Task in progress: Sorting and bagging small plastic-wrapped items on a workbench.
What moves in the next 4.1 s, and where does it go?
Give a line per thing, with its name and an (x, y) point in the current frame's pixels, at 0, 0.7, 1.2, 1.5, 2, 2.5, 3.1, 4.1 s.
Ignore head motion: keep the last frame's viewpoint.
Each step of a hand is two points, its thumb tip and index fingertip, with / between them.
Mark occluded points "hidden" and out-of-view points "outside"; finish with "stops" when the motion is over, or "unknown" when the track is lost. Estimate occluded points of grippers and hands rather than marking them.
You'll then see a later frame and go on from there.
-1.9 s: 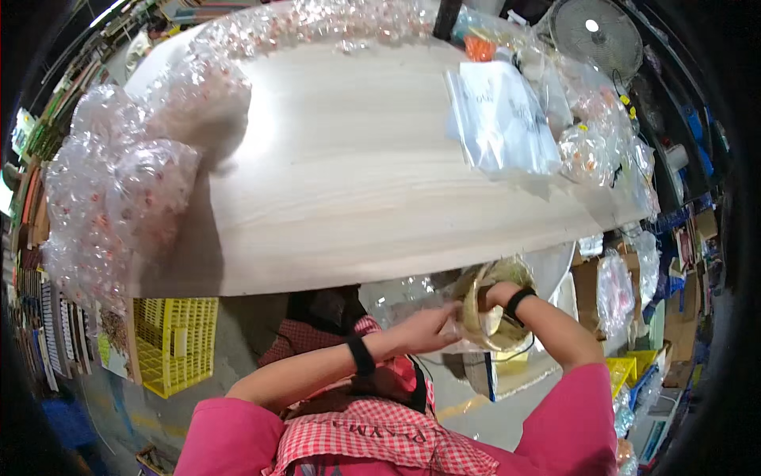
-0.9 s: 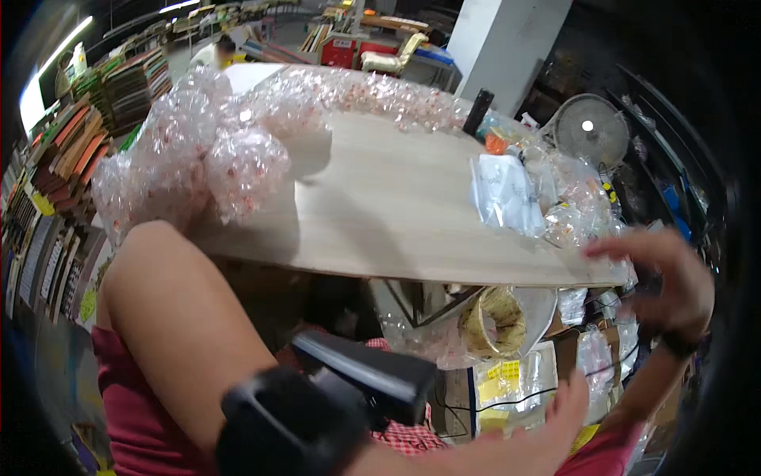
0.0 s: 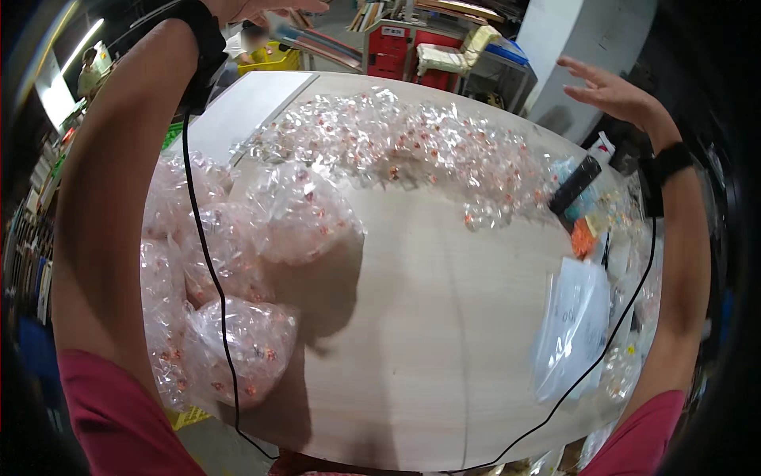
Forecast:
pile of small plastic-wrapped orange and white items: (410, 149) (410, 149) (395, 150) (392, 162) (431, 173) (426, 171) (439, 224) (438, 206)
full clear bag of wrapped items with marker writing: (297, 214) (297, 214) (297, 214) (297, 214) (297, 214) (297, 214) (297, 214) (291, 182)
left hand: outside (280, 75)/(265, 74) (310, 121)/(292, 124) (356, 140)/(338, 133) (423, 213)/(440, 213) (302, 112)/(290, 105) (379, 148)/(381, 141) (257, 109)/(280, 105)
right hand: (565, 92)/(560, 59) (495, 16)/(492, 7) (485, 113)/(488, 102) (465, 145)/(469, 134) (473, 203)/(465, 178) (470, 210)/(465, 190) (476, 206)/(469, 183) (460, 208)/(455, 182)

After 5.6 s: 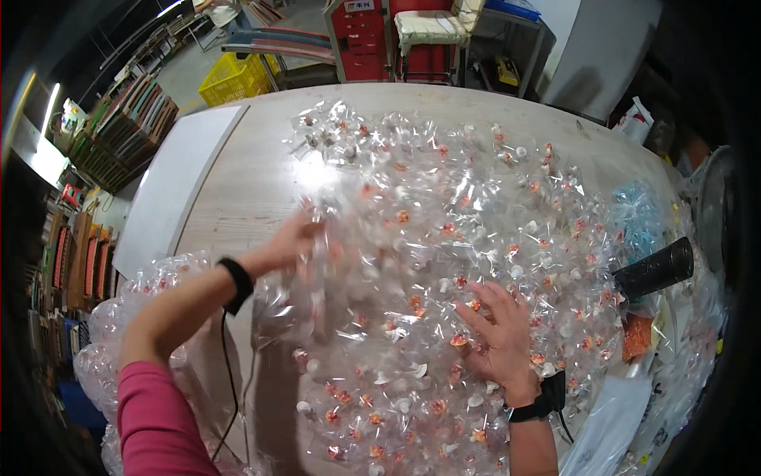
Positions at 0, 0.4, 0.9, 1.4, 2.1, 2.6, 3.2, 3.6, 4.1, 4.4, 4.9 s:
pile of small plastic-wrapped orange and white items: (446, 280) (450, 293) (448, 291) (455, 346) (468, 319) (465, 347) (420, 374) (420, 374) (458, 370) (449, 375) (418, 427)
left hand: (332, 251)/(336, 221) (357, 160)/(368, 153) (364, 151)/(364, 138) (397, 402)/(418, 366) (418, 109)/(400, 89) (451, 232)/(472, 222) (392, 284)/(388, 282) (397, 257)/(404, 202) (489, 255)/(491, 212) (507, 280)/(518, 242) (446, 419)/(464, 389)
right hand: (461, 345)/(458, 308) (470, 355)/(460, 319) (462, 360)/(452, 321) (465, 373)/(444, 347) (551, 148)/(567, 133) (508, 221)/(510, 198) (519, 114)/(521, 98) (507, 148)/(498, 132) (584, 221)/(600, 203) (559, 243)/(572, 231) (493, 393)/(494, 369)

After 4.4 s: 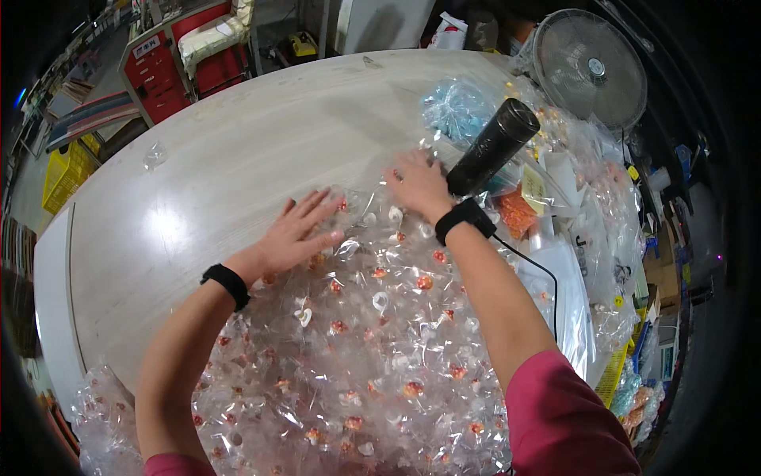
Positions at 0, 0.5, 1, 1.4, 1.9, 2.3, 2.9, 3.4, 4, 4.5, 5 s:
pile of small plastic-wrapped orange and white items: (357, 345) (362, 405) (394, 374) (380, 403) (383, 450) stops
left hand: (338, 238)/(337, 197) (349, 392)/(356, 355) (443, 230)/(437, 197) (431, 283)/(414, 273) outside unknown
right hand: (389, 176)/(400, 158) (381, 346)/(372, 323) (452, 243)/(458, 212) (425, 296)/(418, 273) (474, 416)/(439, 343) unknown

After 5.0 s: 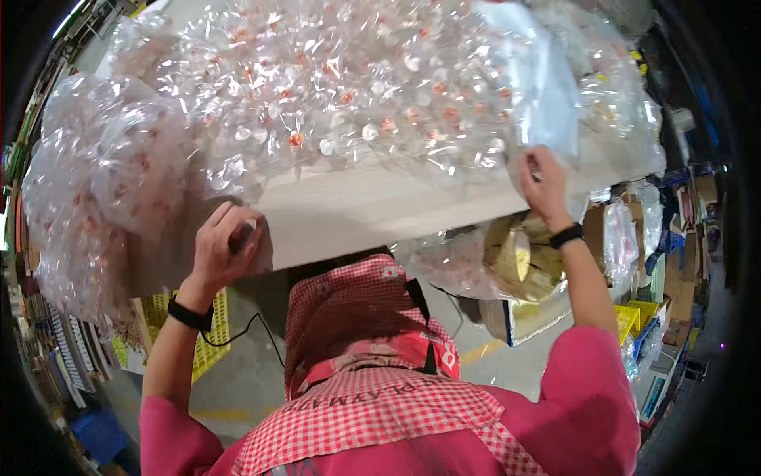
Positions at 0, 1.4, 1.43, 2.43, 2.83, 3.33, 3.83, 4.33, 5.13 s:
left hand: (252, 232)/(255, 218) (442, 171)/(439, 138) (444, 173)/(440, 139) (437, 183)/(443, 147) (429, 200)/(444, 163) (420, 184)/(428, 151) (406, 186)/(419, 161) (408, 195)/(418, 172) (423, 189)/(434, 170)
right hand: (519, 166)/(523, 157) (519, 92)/(518, 65) (520, 97)/(518, 70) (535, 197)/(535, 186) (528, 209)/(540, 170) (481, 156)/(472, 127) (438, 147)/(425, 118) (444, 172)/(440, 153) (541, 236)/(544, 218)

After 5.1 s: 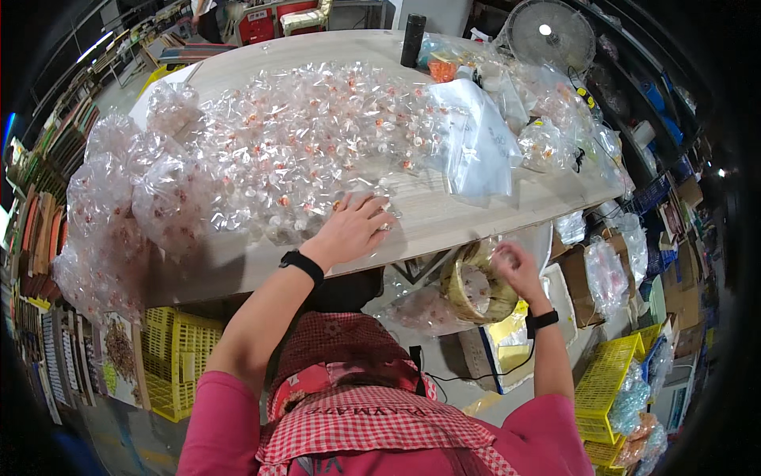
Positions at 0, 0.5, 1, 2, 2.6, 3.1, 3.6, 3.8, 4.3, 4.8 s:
clear plastic bag of wrapped items: (426, 311) (426, 311) (426, 311) (426, 311) (450, 315) (442, 315) (440, 320) (428, 324) (423, 315) (448, 313)
left hand: (381, 232)/(389, 218) (357, 237)/(367, 206) (383, 241)/(379, 213) (403, 255)/(412, 218) (457, 303)/(449, 279) (455, 314)/(439, 308) (436, 312)/(427, 310) (424, 306)/(418, 304) (413, 295)/(407, 295) (425, 311)/(431, 312)
right hand: (493, 262)/(495, 248) (421, 215)/(407, 176) (403, 209)/(390, 185) (428, 248)/(428, 226) (467, 306)/(469, 297) (438, 310)/(439, 310) (509, 280)/(504, 276) (521, 301)/(525, 291) (489, 291)/(494, 281) (510, 277)/(512, 271)

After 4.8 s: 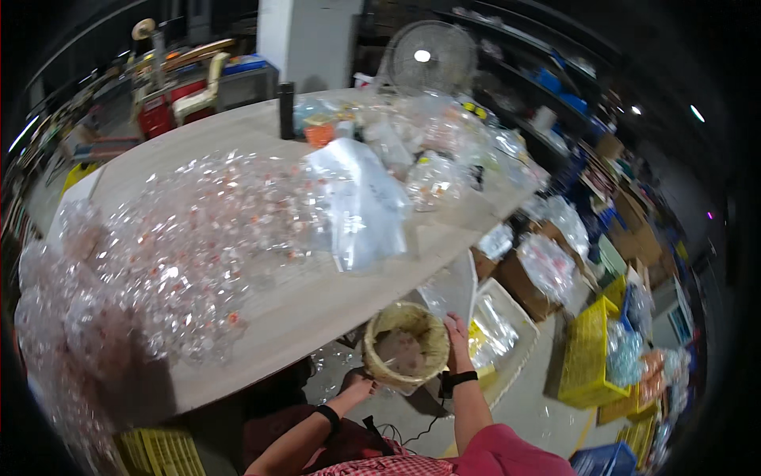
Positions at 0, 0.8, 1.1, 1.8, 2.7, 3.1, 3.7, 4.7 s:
clear plastic bag of wrapped items: (392, 375) (385, 401) (383, 416) (251, 466) (250, 443) (236, 449) (233, 465) (254, 446)
left hand: (369, 379)/(376, 378) (358, 393)/(363, 390) (358, 402)/(360, 395) outside/(180, 469) outside outside outside (267, 448)/(249, 432)
right hand: (443, 322)/(444, 315) (403, 406)/(399, 404) (390, 429)/(394, 423) outside/(321, 471) (312, 416)/(305, 411) (309, 405)/(303, 405) (253, 423)/(237, 407) (254, 421)/(257, 427)

